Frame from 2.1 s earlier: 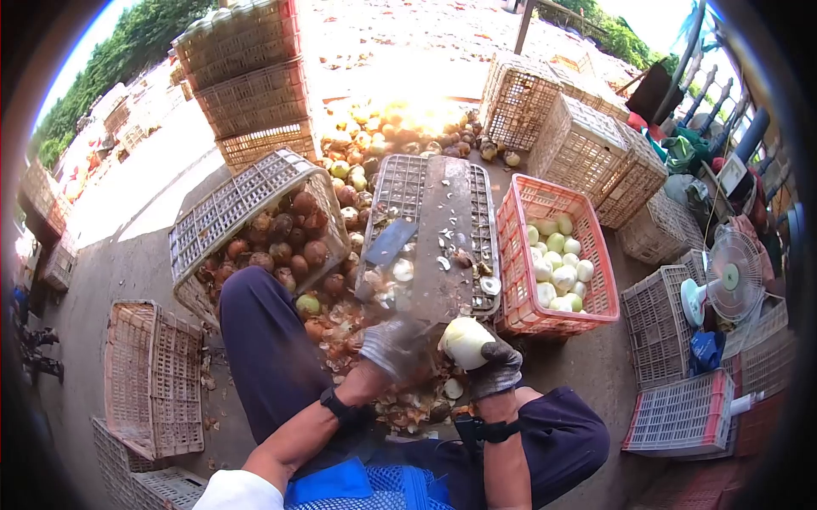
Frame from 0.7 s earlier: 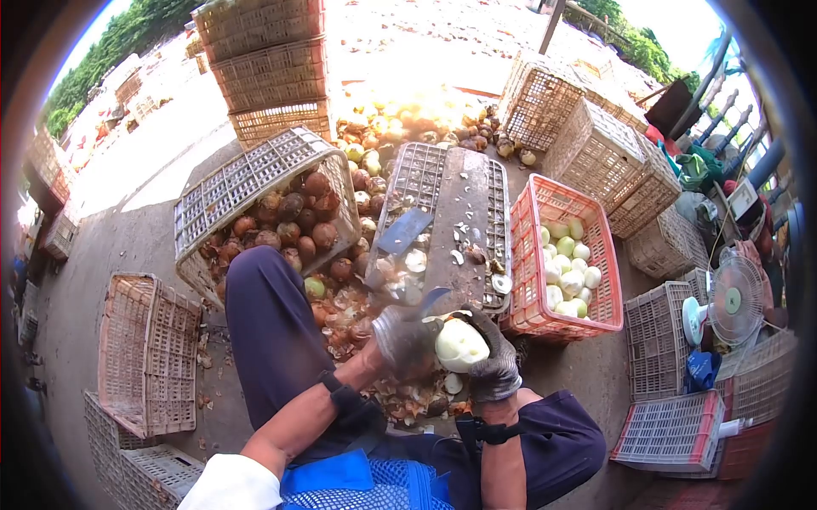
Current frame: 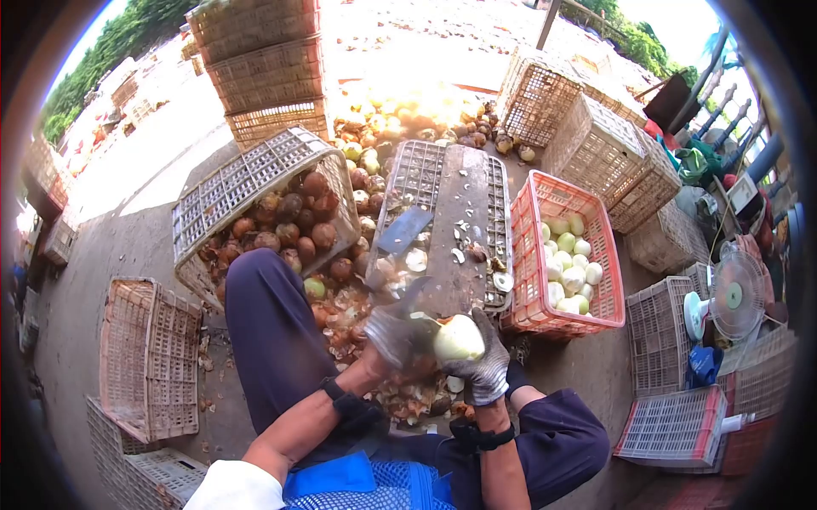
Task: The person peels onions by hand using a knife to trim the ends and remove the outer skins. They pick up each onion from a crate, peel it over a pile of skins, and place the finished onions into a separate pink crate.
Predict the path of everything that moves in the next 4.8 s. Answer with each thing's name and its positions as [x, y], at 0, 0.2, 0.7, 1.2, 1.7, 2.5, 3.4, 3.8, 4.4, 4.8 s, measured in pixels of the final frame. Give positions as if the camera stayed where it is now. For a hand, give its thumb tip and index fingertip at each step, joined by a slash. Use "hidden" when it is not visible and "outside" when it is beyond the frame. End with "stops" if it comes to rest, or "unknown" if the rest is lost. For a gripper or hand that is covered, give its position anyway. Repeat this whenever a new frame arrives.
pale peeled onion: [458, 339] [469, 338] [461, 347] [487, 351] [468, 351] [481, 348] [468, 345] [478, 335] [465, 342] [456, 332]
small curved knife: [411, 293] [420, 297] [425, 300] [391, 272] [444, 318] [441, 313] [397, 286] [447, 315] [433, 305] [424, 296]
left hand: [434, 336]/[435, 328] [436, 334]/[436, 295] [433, 341]/[441, 296] [407, 309]/[405, 293] [439, 340]/[440, 330] [441, 348]/[450, 325] [407, 316]/[408, 300] [446, 353]/[449, 326] [439, 357]/[457, 324] [439, 345]/[439, 298]
right hand: [442, 366]/[472, 312] [465, 361]/[475, 312] [457, 373]/[465, 318] [466, 356]/[476, 331] [458, 360]/[470, 333] [473, 358]/[470, 331] [492, 351]/[471, 319] [506, 341]/[483, 321] [476, 353]/[463, 323] [483, 338]/[467, 314]

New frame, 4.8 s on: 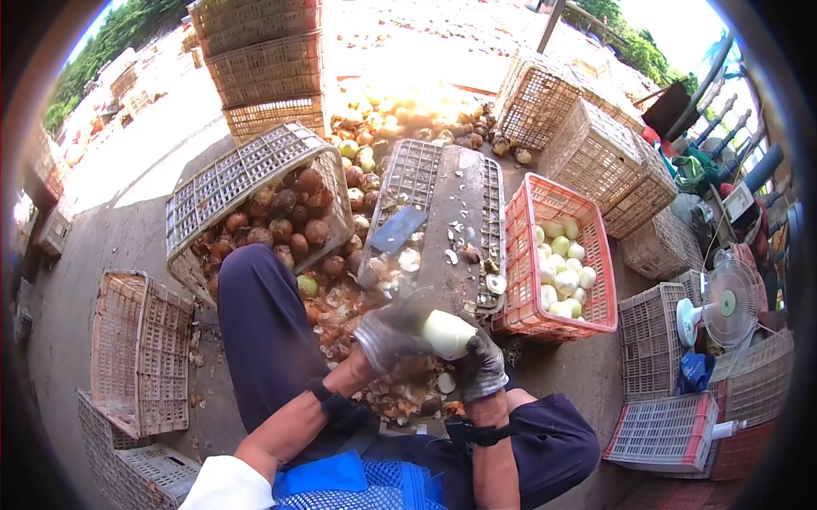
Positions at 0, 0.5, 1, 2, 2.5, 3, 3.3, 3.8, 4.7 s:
pale peeled onion: [448, 334] [465, 340] [472, 337] [464, 345] [457, 351] [454, 349] [469, 337] [476, 336] [496, 334]
small curved knife: [416, 297] [438, 324] [450, 353] [442, 344] [436, 318] [406, 282] [439, 323] [375, 263] [470, 350]
left hand: [431, 347]/[432, 300] [434, 351]/[438, 327] [441, 359]/[441, 330] [435, 350]/[427, 335] [438, 342]/[442, 321] [404, 314]/[405, 300] [434, 350]/[438, 338] [406, 306]/[411, 290] [463, 371]/[441, 358]
right hand: [475, 340]/[460, 316] [488, 350]/[467, 321] [489, 346]/[474, 330] [487, 349]/[466, 326] [475, 358]/[457, 331] [480, 351]/[455, 331] [496, 340]/[469, 321] [496, 348]/[470, 330] [502, 346]/[493, 339]

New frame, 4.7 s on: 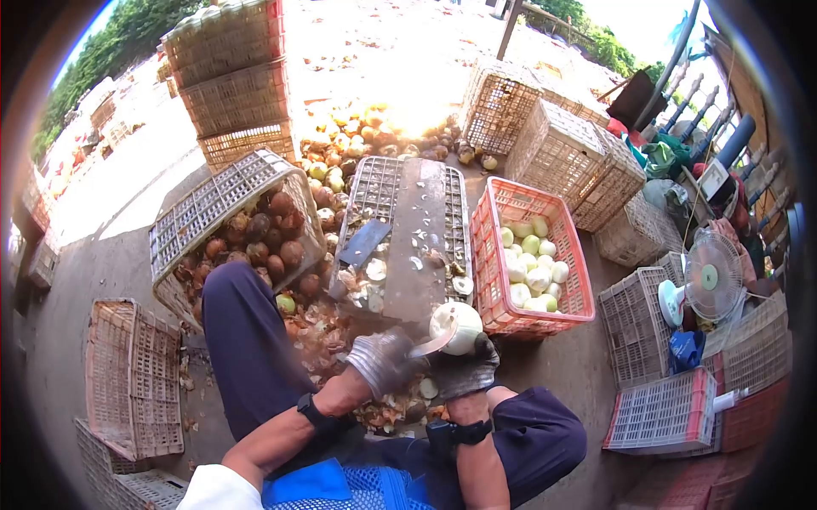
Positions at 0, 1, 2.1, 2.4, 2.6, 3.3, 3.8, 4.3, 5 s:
pale peeled onion: [456, 328] [454, 329] [445, 331] [457, 331] [456, 330] [444, 348] [442, 349] [462, 346] [451, 350]
small curved knife: [431, 344] [393, 330] [436, 327] [418, 329] [412, 324] [396, 290] [357, 294] [415, 334] [414, 331]
left hand: [426, 365]/[405, 355] [397, 343]/[388, 339] [417, 351]/[413, 345] [413, 353]/[405, 350] [403, 350]/[398, 337] [410, 342]/[410, 321] [370, 331]/[367, 317] [405, 353]/[404, 339] [396, 352]/[395, 342]
right hand: [463, 338]/[454, 333] [458, 339]/[448, 337] [432, 344]/[434, 341] [434, 345]/[437, 340] [436, 347]/[441, 340] [428, 359]/[438, 345] [429, 358]/[434, 345] [438, 359]/[452, 347] [434, 356]/[444, 348]

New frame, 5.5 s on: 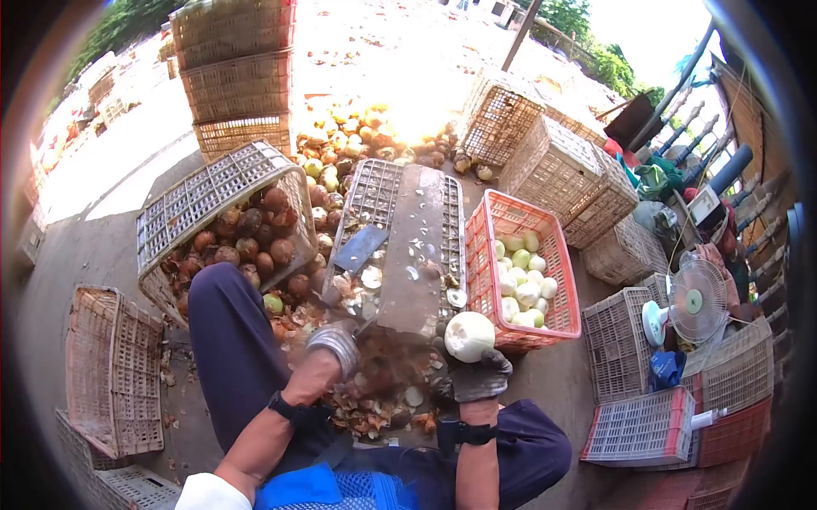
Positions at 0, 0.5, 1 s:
pale peeled onion: [470, 337] [551, 256] hidden
small curved knife: [364, 329] [376, 324] [120, 237]
left hand: [353, 358]/[353, 343] [364, 365]/[360, 355] [138, 258]/[133, 245]
right hand: [449, 354]/[454, 348] [562, 293]/[550, 276] [500, 288]/[490, 289]

